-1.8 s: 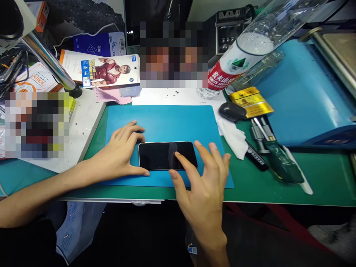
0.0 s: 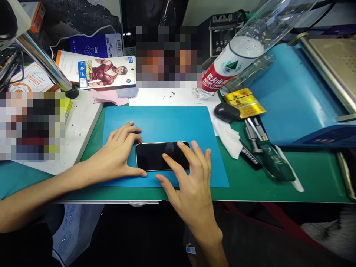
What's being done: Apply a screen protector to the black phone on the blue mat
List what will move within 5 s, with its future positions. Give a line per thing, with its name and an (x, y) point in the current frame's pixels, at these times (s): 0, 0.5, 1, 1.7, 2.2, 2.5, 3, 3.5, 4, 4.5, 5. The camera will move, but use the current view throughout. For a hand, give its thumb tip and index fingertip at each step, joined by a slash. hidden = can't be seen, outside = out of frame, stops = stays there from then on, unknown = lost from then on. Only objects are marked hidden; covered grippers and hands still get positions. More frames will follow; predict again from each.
white cleaning wipe: (228, 137) (228, 137) (228, 137) (228, 137) (228, 137) (228, 137) (227, 136) (173, 146) (173, 144) (170, 145) (169, 146)
right hand: (157, 173)/(163, 155) (165, 171)/(167, 155) (161, 177)/(164, 161) (171, 173)/(169, 161) (170, 169)/(170, 153) (175, 181)/(169, 170) (229, 144)/(229, 140) (174, 164)/(170, 156) (173, 159)/(169, 152) (171, 159)/(165, 151) (169, 159)/(165, 150)

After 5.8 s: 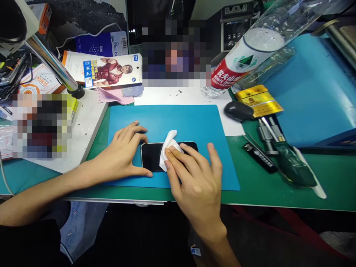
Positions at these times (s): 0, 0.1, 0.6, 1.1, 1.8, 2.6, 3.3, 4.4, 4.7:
white cleaning wipe: (169, 147) (174, 147) (175, 147) (171, 153) (172, 156) (170, 161) (166, 155) (199, 147) (179, 152)
right hand: (168, 162)/(166, 152) (173, 161)/(172, 152) (174, 161)/(172, 153) (172, 168)/(169, 159) (172, 172)/(169, 162) (171, 176)/(168, 168) (168, 172)/(160, 164) (200, 163)/(197, 155) (182, 170)/(178, 163)

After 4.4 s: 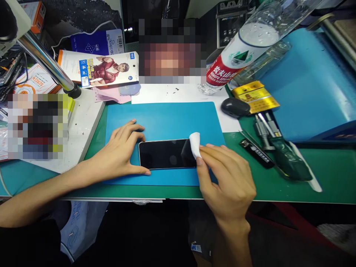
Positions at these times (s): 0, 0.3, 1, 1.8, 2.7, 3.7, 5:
white cleaning wipe: (195, 145) (176, 150) (178, 150) (203, 146) (202, 146) (202, 146) (202, 137)
left hand: (151, 177)/(144, 145) (151, 177)/(144, 145) (152, 177)/(145, 145) (155, 172)/(163, 141) (150, 170)/(161, 158) (151, 169)/(159, 155) (145, 168)/(152, 153)
right hand: (197, 160)/(194, 152) (180, 168)/(175, 161) (180, 168)/(173, 162) (207, 152)/(205, 148) (203, 151)/(205, 148) (203, 152)/(206, 139) (185, 162)/(182, 144)

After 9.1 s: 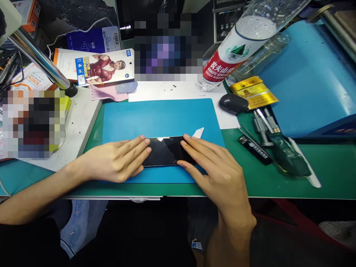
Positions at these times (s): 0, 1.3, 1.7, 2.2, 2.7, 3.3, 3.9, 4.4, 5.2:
left hand: (143, 165)/(150, 151) (141, 164)/(156, 152) (146, 167)/(151, 150) (149, 174)/(161, 138) (152, 173)/(154, 130) (151, 168)/(153, 126) (153, 170)/(155, 127) (153, 169)/(155, 127) (154, 175)/(157, 130)
right hand: (181, 160)/(179, 142) (180, 161)/(182, 139) (179, 159)/(182, 136) (180, 163)/(186, 137) (176, 162)/(190, 126) (179, 162)/(192, 131) (178, 162)/(189, 131) stops

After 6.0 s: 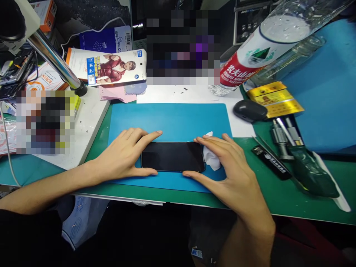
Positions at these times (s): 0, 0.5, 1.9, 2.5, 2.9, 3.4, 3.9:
left hand: (159, 174)/(163, 134) (158, 177)/(161, 134) (132, 150)/(144, 152) (145, 174)/(150, 142) stops

